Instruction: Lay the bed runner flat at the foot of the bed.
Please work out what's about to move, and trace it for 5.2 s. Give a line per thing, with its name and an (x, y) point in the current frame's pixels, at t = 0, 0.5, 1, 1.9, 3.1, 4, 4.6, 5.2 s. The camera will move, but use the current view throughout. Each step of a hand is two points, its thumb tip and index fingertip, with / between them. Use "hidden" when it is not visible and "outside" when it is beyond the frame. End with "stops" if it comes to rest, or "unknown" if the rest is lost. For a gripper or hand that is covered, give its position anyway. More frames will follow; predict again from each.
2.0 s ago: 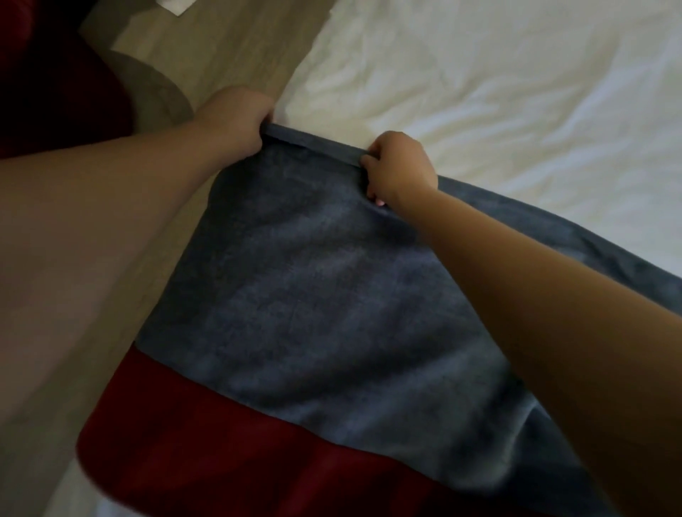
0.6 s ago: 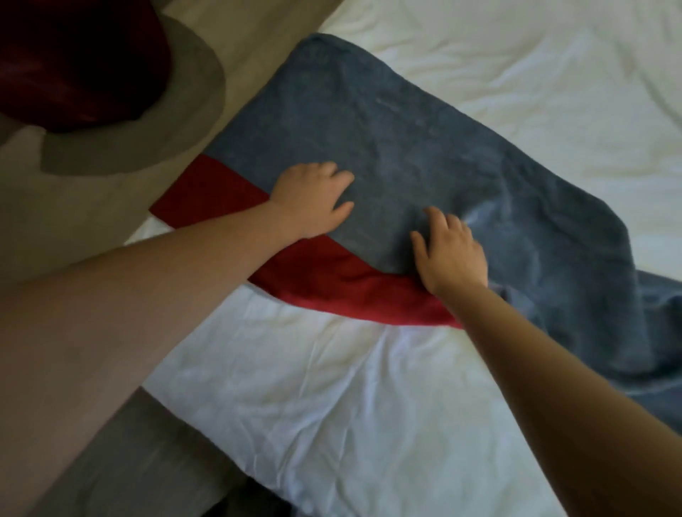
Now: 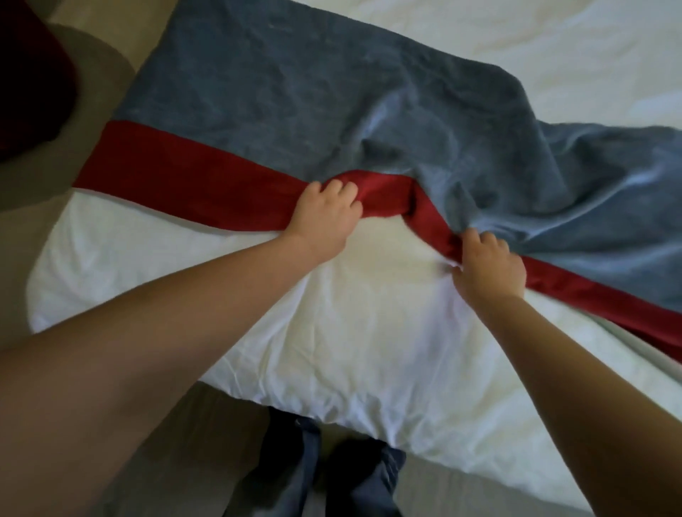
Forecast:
blue-gray bed runner with red border: (533, 213) (558, 236) (557, 247) (544, 266) (437, 251) (442, 244) (501, 284) (520, 275)
left hand: (344, 220)/(351, 208) (319, 255)/(319, 250) (318, 275)/(329, 252) (274, 320)/(278, 311) (109, 204)/(121, 195) (86, 294)/(87, 286) (273, 363)/(283, 362) (482, 376)/(496, 368)
right hand: (465, 265)/(471, 239) (510, 321)/(507, 318) (488, 336)/(501, 306) (511, 386)/(521, 378) (216, 265)/(217, 255) (237, 332)/(230, 318) (384, 396)/(380, 392) (551, 393)/(574, 392)

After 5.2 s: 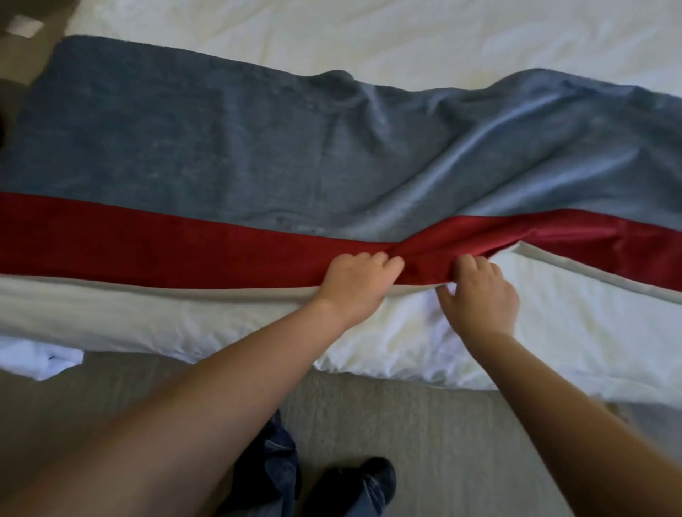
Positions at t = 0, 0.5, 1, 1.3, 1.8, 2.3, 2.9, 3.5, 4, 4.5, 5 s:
blue-gray bed runner with red border: (389, 181) (392, 181) (411, 198) (413, 205) (449, 212) (464, 204) (527, 227) (567, 234) (586, 221) outside outside
left hand: (376, 277)/(387, 268) (424, 286)/(429, 280) (449, 339)/(450, 338) (460, 344)/(458, 346) (613, 358)/(594, 336) outside (662, 340)/(672, 330) outside outside outside outside
right hand: (444, 285)/(461, 277) (531, 255)/(523, 246) (571, 366)/(570, 348) (600, 365)/(593, 349) (642, 360)/(637, 329) outside outside outside outside outside outside

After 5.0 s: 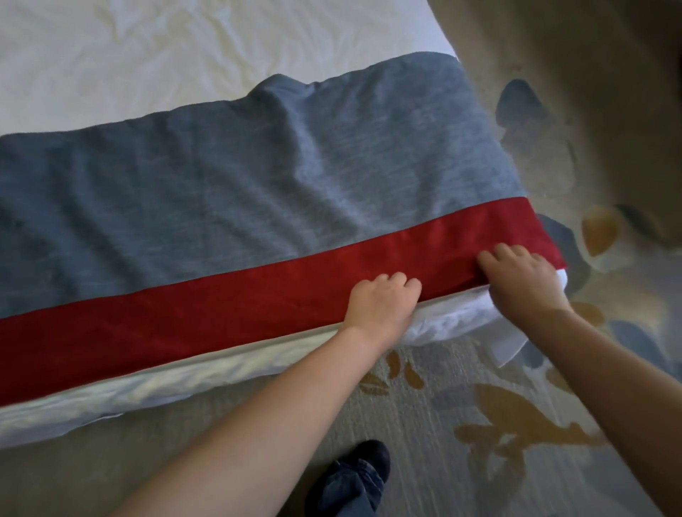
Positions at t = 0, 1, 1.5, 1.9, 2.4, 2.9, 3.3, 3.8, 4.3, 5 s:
blue-gray bed runner with red border: (85, 240) (206, 220) (110, 243) (110, 243) (186, 301) (184, 298) (183, 298) (186, 318) (231, 309) (209, 304)
left hand: (400, 300)/(406, 298) (478, 291)/(481, 295) (343, 171)/(343, 175) (249, 107)/(261, 104) (270, 94)/(267, 99) (261, 92)/(267, 94) (251, 84)/(262, 93) (177, 110)/(179, 111) (118, 123)/(116, 122) (31, 138)/(32, 136)
right hand: (502, 279)/(485, 267) (547, 300)/(536, 297) (454, 178)/(449, 183) (388, 119)/(382, 122) (372, 78)/(381, 82) (425, 67)/(431, 71) (412, 57)/(415, 65) (242, 88)/(255, 96) (194, 99)/(209, 103) (145, 113)/(156, 113)

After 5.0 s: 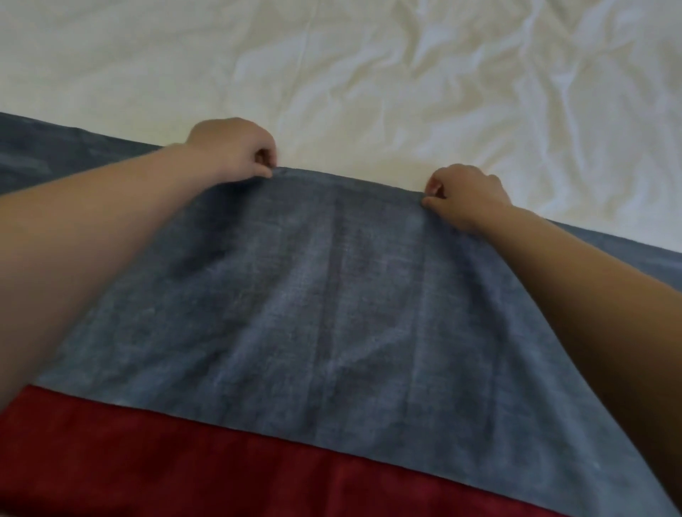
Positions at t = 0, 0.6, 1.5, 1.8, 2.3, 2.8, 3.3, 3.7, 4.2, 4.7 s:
blue-gray bed runner with red border: (309, 330) (316, 327) (289, 318) (290, 308) (290, 290) (267, 281) (173, 272) (87, 264) (11, 241) outside
left hand: (272, 170)/(273, 166) (218, 156)/(224, 154) (119, 151)/(120, 139) (124, 133)/(126, 135) (102, 117)/(95, 124) (33, 122)/(33, 120) outside outside outside outside
right hand: (422, 194)/(428, 192) (371, 184)/(378, 189) (180, 145)/(194, 152) (186, 142)/(196, 153) (161, 127)/(184, 147) (129, 122)/(156, 139) (81, 111)/(100, 127) (44, 110)/(51, 118) outside outside

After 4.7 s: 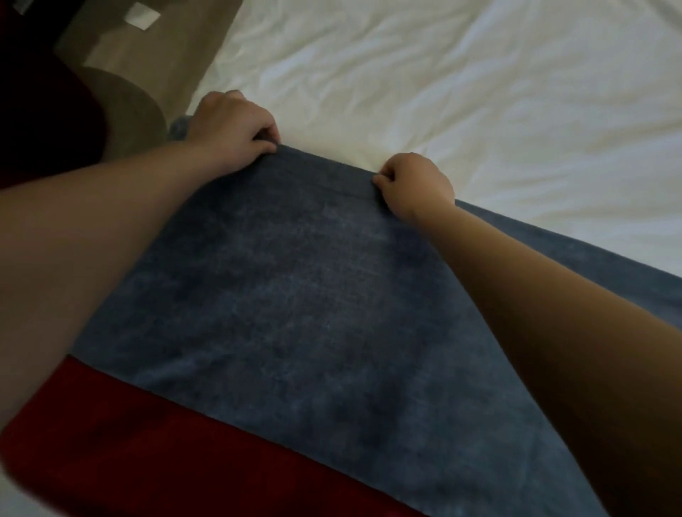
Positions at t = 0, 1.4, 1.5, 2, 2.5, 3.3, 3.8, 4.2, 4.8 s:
blue-gray bed runner with red border: (501, 394) outside outside outside outside outside outside outside outside
left hand: (275, 141)/(276, 138) outside/(195, 512) outside outside outside outside outside outside outside
right hand: (374, 170)/(384, 188) outside outside outside outside outside outside outside outside

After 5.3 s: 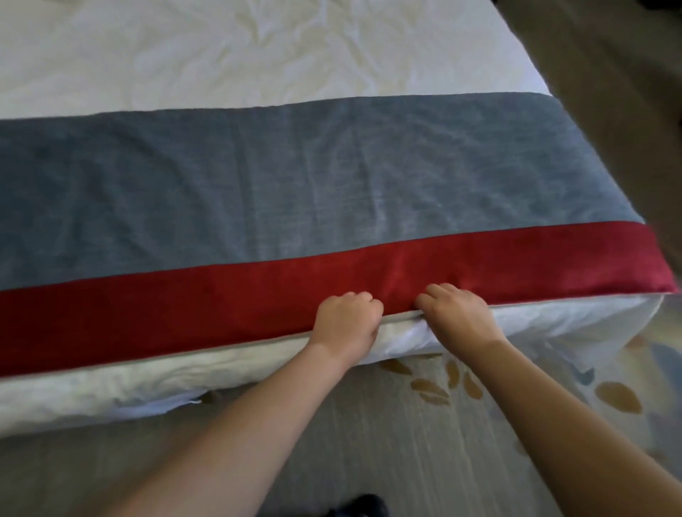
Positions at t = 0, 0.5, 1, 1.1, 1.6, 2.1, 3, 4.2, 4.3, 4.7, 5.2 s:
blue-gray bed runner with red border: (123, 224) (133, 228) (162, 225) (168, 225) (167, 227) (145, 232) (165, 229) (187, 235) (187, 238) (216, 235) (216, 235)
left hand: (367, 315)/(369, 317) (436, 315)/(439, 315) (474, 309)/(491, 313) (483, 305)/(498, 308) (496, 313)/(516, 316) (449, 321)/(456, 324) (258, 372)/(258, 367) outside outside outside (145, 126)/(145, 111)
right hand: (449, 336)/(435, 325) (519, 311)/(504, 304) (578, 306)/(559, 302) (587, 312)/(569, 308) (624, 306)/(611, 302) (491, 320)/(489, 317) (325, 360)/(315, 354) (84, 403)/(74, 393) (69, 408)/(67, 388) (35, 315)/(48, 313) (160, 129)/(172, 114)

